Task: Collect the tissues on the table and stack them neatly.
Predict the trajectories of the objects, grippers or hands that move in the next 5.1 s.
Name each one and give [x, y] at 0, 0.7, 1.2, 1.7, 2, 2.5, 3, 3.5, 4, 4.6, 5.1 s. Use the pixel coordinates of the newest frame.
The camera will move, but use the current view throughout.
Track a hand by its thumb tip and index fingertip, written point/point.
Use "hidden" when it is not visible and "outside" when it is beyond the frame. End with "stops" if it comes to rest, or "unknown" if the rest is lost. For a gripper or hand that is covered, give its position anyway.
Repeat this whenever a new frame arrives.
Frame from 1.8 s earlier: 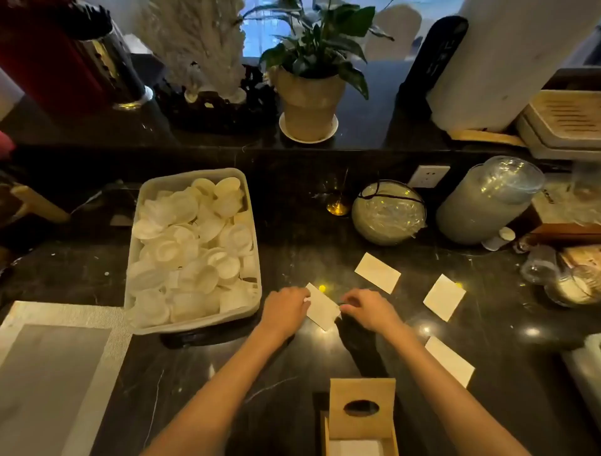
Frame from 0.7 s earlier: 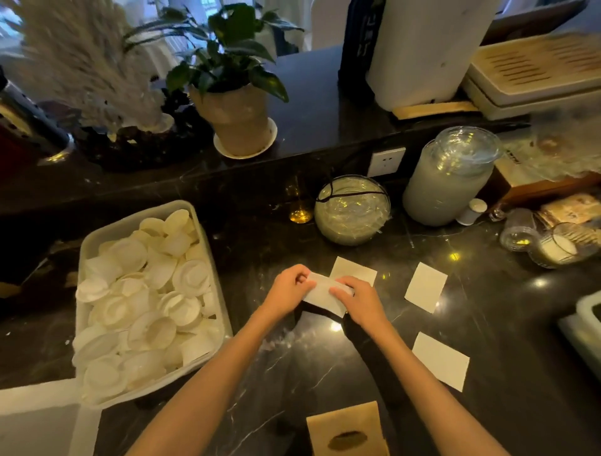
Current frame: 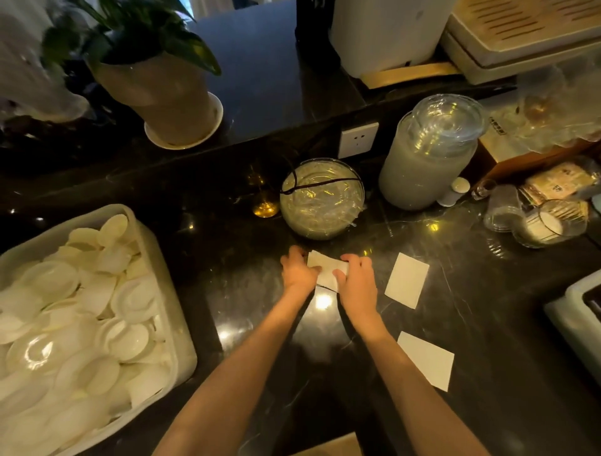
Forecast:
white folded tissue: [327, 270] [392, 271] [405, 278] [403, 284] [422, 312] [428, 356] [421, 360] [307, 301] [278, 317] stops
left hand: [317, 269]/[303, 254] [381, 278]/[373, 269] [401, 288]/[391, 283] [405, 303]/[380, 284] [404, 318]/[402, 310] [407, 362]/[402, 343] [399, 356]/[405, 342] [282, 304]/[286, 296] [261, 329]/[265, 307] [266, 328]/[260, 297] [269, 326]/[271, 308]
right hand: [338, 269]/[344, 257] [414, 260]/[411, 247] [413, 262]/[406, 252] [417, 278]/[416, 272] [442, 320]/[446, 312] [445, 361]/[453, 351] [434, 368]/[444, 351] [324, 312]/[318, 302] [300, 316]/[286, 303] [294, 320]/[280, 294] [285, 325]/[278, 301]

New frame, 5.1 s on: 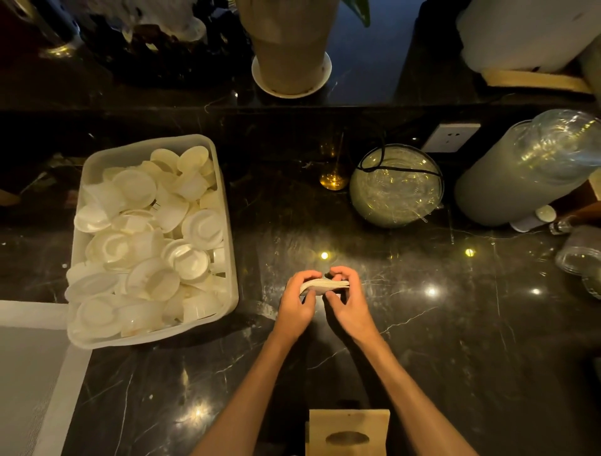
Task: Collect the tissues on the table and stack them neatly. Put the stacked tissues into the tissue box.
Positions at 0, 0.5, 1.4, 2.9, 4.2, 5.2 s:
white folded tissue: [324, 286] [335, 317] outside [385, 455] [365, 448] [357, 448]
left hand: [313, 291]/[321, 276] [319, 317]/[324, 301] outside outside/[346, 423] outside/[341, 420] outside/[340, 421]
right hand: [330, 295]/[331, 271] [346, 316]/[348, 288] outside [403, 445]/[374, 417] [374, 448]/[359, 423] [357, 455]/[359, 421]

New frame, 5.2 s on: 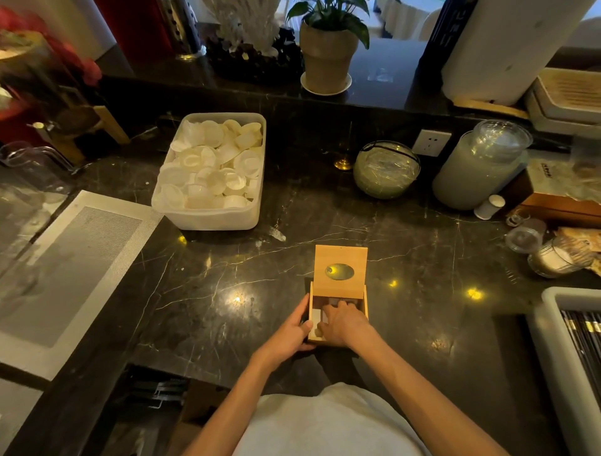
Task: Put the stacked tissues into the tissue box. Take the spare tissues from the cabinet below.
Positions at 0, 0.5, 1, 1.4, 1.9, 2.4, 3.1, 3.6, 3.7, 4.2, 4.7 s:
thick stack of white tissues: hidden hidden hidden hidden hidden hidden [186, 358] [182, 392] [181, 399] [176, 440] outside
left hand: [313, 321]/[313, 291] [313, 319]/[312, 292] [305, 299]/[331, 302] [266, 337]/[259, 316] [121, 410]/[98, 382] [129, 433]/[108, 401] [177, 394]/[176, 390] unknown
right hand: [320, 323]/[327, 311] [377, 302]/[350, 295] [373, 309]/[344, 303] [291, 347]/[297, 312] [177, 399]/[201, 356] [179, 411]/[193, 376] [196, 379]/[203, 365] unknown

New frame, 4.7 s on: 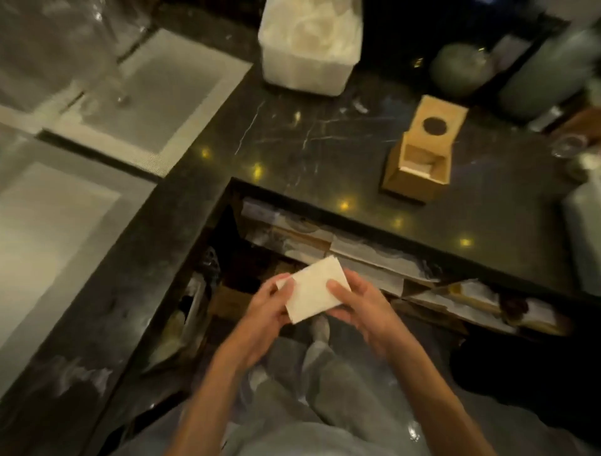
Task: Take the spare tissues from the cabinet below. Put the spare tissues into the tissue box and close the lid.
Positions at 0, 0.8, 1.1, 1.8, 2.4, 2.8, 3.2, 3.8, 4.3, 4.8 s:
wooden tissue box with hinged lid: [422, 162] [422, 162] [422, 162] [422, 162] [422, 162] [422, 162] [422, 162] [422, 162] [431, 156] [452, 172]
thick stack of white tissues: [314, 289] [522, 191] [516, 207] [495, 213] [493, 208] [511, 190] [518, 167] [516, 154] [493, 129] [467, 160]
left hand: [294, 285]/[296, 279] [490, 202]/[503, 173] [484, 218]/[493, 202] [463, 230]/[472, 207] [461, 225]/[465, 202] [504, 188]/[480, 181] [511, 157]/[483, 161] [497, 151]/[485, 127] [426, 142]/[423, 132] [426, 165]/[424, 153]
right hand: [331, 286]/[327, 271] [505, 215]/[515, 191] [499, 228]/[511, 204] [480, 233]/[494, 212] [483, 228]/[492, 210] [507, 197]/[497, 194] [518, 169]/[503, 171] [497, 156]/[481, 139] [482, 135]/[471, 128] [453, 170]/[436, 153]

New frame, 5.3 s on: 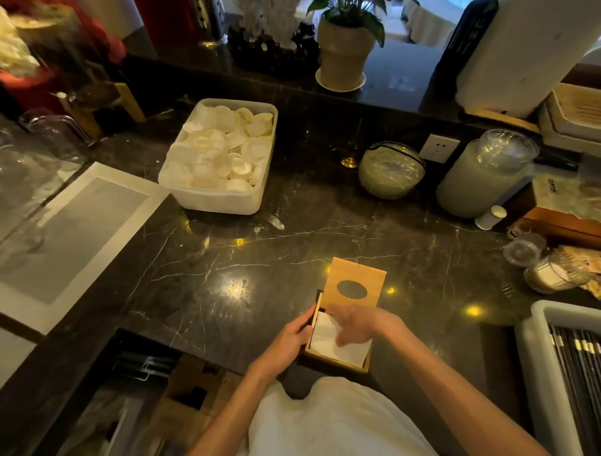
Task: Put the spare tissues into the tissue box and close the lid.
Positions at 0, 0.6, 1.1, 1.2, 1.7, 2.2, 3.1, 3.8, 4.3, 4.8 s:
left hand: [317, 322]/[321, 300] [313, 324]/[318, 300] [317, 324]/[319, 301] [317, 324]/[318, 302] [314, 326]/[315, 303] [314, 326]/[316, 303] [313, 327]/[316, 302] [314, 327]/[316, 304] [326, 330]/[335, 317] [326, 330]/[326, 328]
right hand: [337, 341]/[327, 314] [339, 342]/[327, 320] [334, 345]/[326, 325] [335, 346]/[324, 329] [337, 339]/[325, 322] [338, 329]/[331, 324] [343, 332]/[327, 312] [335, 336]/[328, 326] [357, 333]/[336, 314] [347, 353]/[352, 326]

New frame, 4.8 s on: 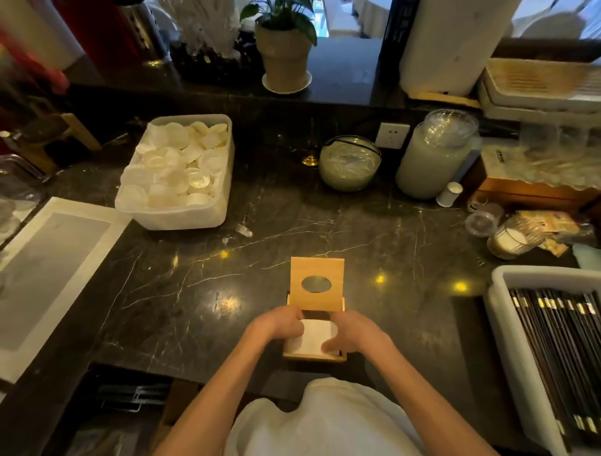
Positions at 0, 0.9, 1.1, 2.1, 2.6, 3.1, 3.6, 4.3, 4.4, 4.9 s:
left hand: [299, 328]/[301, 327] [311, 346]/[299, 323] [309, 347]/[299, 322] [274, 291]/[272, 282] [298, 328]/[299, 298] [298, 330]/[291, 293] [298, 328]/[291, 294] [296, 330]/[304, 305] [298, 329]/[310, 315] [311, 316]/[313, 315]
right hand: [321, 348]/[326, 320] [317, 344]/[337, 330] [317, 347]/[335, 330] [363, 293]/[346, 294] [331, 317]/[329, 295] [314, 334]/[305, 321] [315, 340]/[310, 324] [323, 339]/[319, 334] [323, 340]/[319, 333] [316, 326]/[314, 317]

